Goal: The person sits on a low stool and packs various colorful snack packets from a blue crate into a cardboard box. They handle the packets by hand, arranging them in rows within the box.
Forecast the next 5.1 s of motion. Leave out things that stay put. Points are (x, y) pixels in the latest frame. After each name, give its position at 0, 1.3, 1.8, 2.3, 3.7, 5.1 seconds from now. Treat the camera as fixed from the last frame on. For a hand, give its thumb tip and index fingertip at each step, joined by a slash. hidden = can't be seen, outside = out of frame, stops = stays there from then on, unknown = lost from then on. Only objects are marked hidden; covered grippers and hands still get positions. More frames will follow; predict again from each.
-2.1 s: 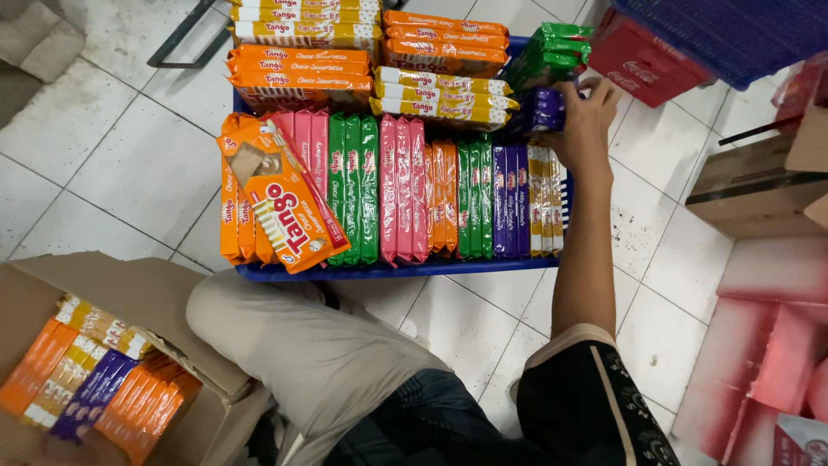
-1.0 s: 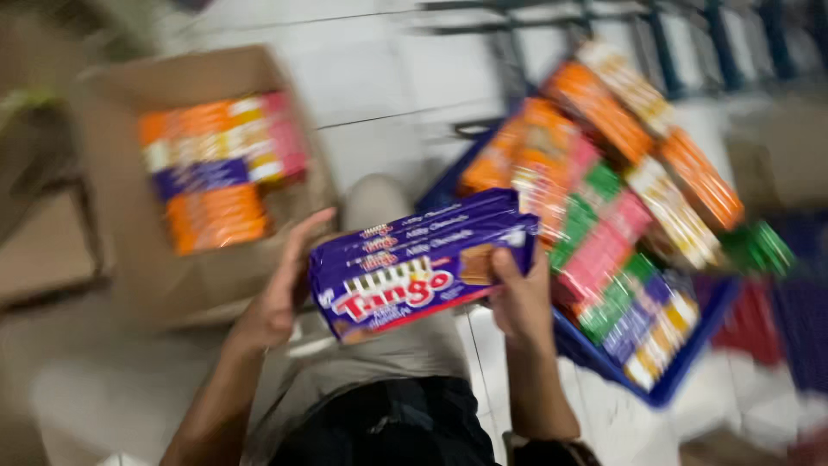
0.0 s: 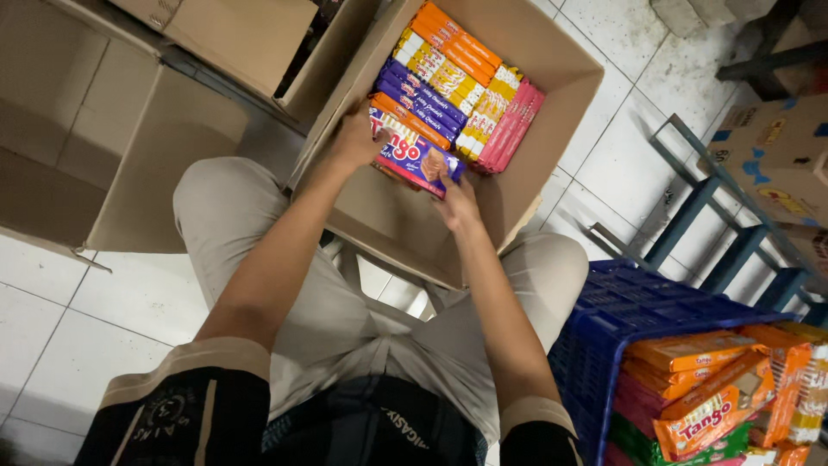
purple Tango wafer packet bunch: (414, 155) (510, 240) (510, 240) (510, 240) (415, 154) (419, 140)
green Tango wafer packet bunch: outside outside outside outside (440, 105) (425, 95)
right hand: (438, 167)/(451, 165) outside outside outside (461, 112)/(487, 125) outside

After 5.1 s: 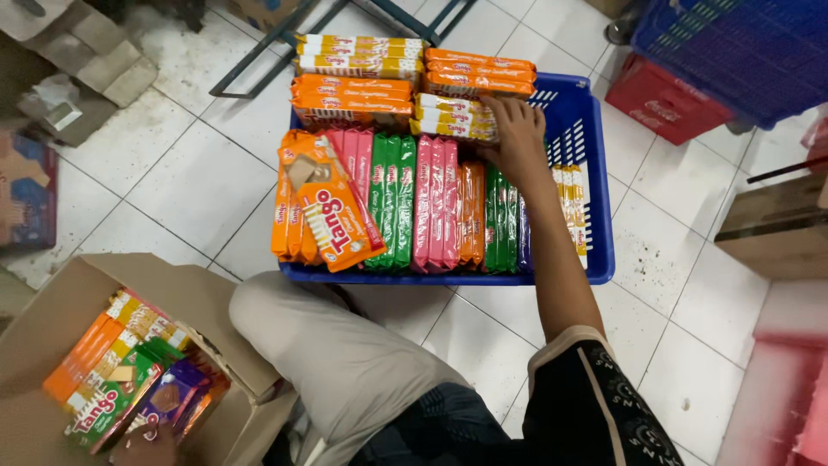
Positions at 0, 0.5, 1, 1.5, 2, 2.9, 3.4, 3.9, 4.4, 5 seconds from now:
purple Tango wafer packet bunch: (168, 399) (169, 404) (168, 426) (206, 381) (208, 373) stops
yellow-white Tango wafer packet bunch: (463, 119) (497, 115) (233, 392) (149, 407) (133, 396) (132, 398) (135, 397) (133, 398) (162, 388) (162, 388)
orange Tango wafer packet bunch: (479, 75) (479, 75) (479, 75) (479, 75) (479, 75) (479, 75) (479, 75) (487, 73) (429, 126) (168, 388)
left hand: (159, 417)/(148, 421) (140, 420)/(122, 431) (165, 427)/(136, 423) (183, 440)/(173, 425) (163, 444)/(128, 425) (171, 453)/(123, 426) (156, 448)/(149, 418) (169, 449)/(148, 434) (172, 448)/(150, 445) (137, 445)/(138, 434)
right hand: (479, 154)/(487, 106) (515, 174)/(546, 132) (267, 392)/(257, 359) (134, 429)/(157, 389) (138, 410)/(136, 378) (464, 168)/(465, 147) (496, 104)/(504, 49) (504, 107)/(497, 57) (462, 178)/(438, 150) (136, 412)/(165, 382)

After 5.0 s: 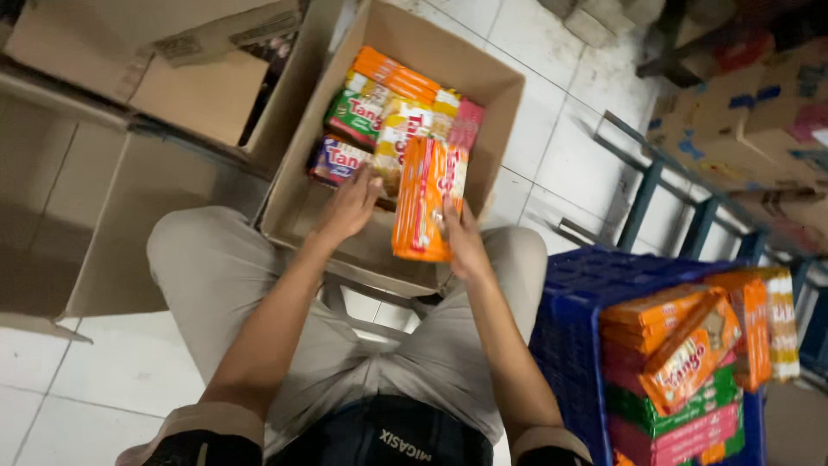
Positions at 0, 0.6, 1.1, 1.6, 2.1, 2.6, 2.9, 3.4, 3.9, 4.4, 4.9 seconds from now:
orange Tango wafer packet bunch: (430, 198) (403, 144) (401, 148) (403, 148) (397, 147) (397, 147) (397, 147) (397, 147) (397, 147) (407, 154) (406, 154)
yellow-white Tango wafer packet bunch: (780, 324) (780, 324) (780, 324) (780, 324) (780, 324) (784, 311) (781, 311) outside (730, 384) (480, 251) (468, 148)
left hand: (380, 188)/(378, 177) (400, 192)/(379, 154) (389, 196)/(380, 160) (408, 228)/(392, 186) (431, 256)/(410, 210) (392, 242)/(379, 208) (382, 237)/(364, 207) (376, 231)/(365, 202) (378, 191)/(381, 166) (402, 194)/(381, 158) (413, 191)/(382, 164)
right hand: (445, 203)/(445, 201) (413, 166)/(428, 155) (583, 365)/(584, 327) outside (801, 375)/outside (783, 348)/(802, 327) (784, 352)/(807, 331) outside (754, 424)/(700, 387) (513, 253)/(482, 253) (471, 135)/(487, 132)

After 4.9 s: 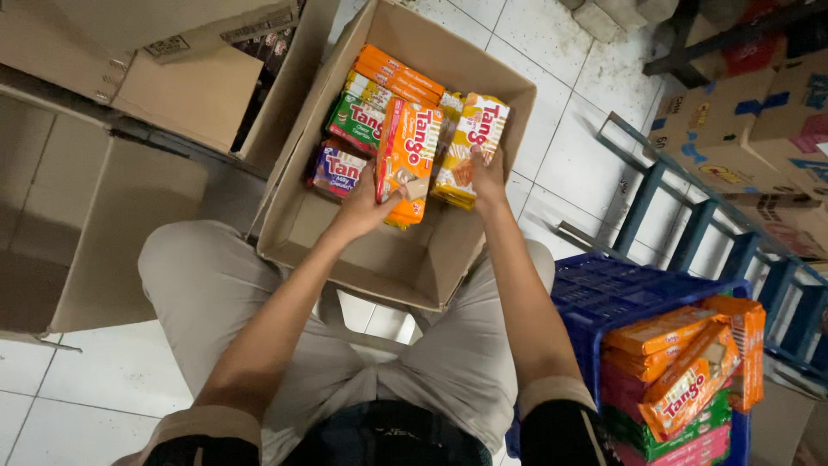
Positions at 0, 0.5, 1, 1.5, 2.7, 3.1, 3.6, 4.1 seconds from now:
orange Tango wafer packet bunch: (743, 349) (743, 349) (743, 349) (743, 349) (775, 350) outside (503, 388) (427, 324)
left hand: (414, 200)/(382, 168) (410, 203)/(384, 171) (414, 199)/(380, 162) (401, 213)/(379, 170) (440, 253)/(422, 205) (472, 281)/(477, 259) (486, 376)/(505, 308) (426, 285)/(431, 265)
right hand: (476, 140)/(492, 136) (462, 142)/(465, 153) (473, 180)/(486, 164) (658, 428)/(647, 402) (763, 387)/(807, 373) outside (538, 414)/(518, 369) (443, 348)/(437, 307)

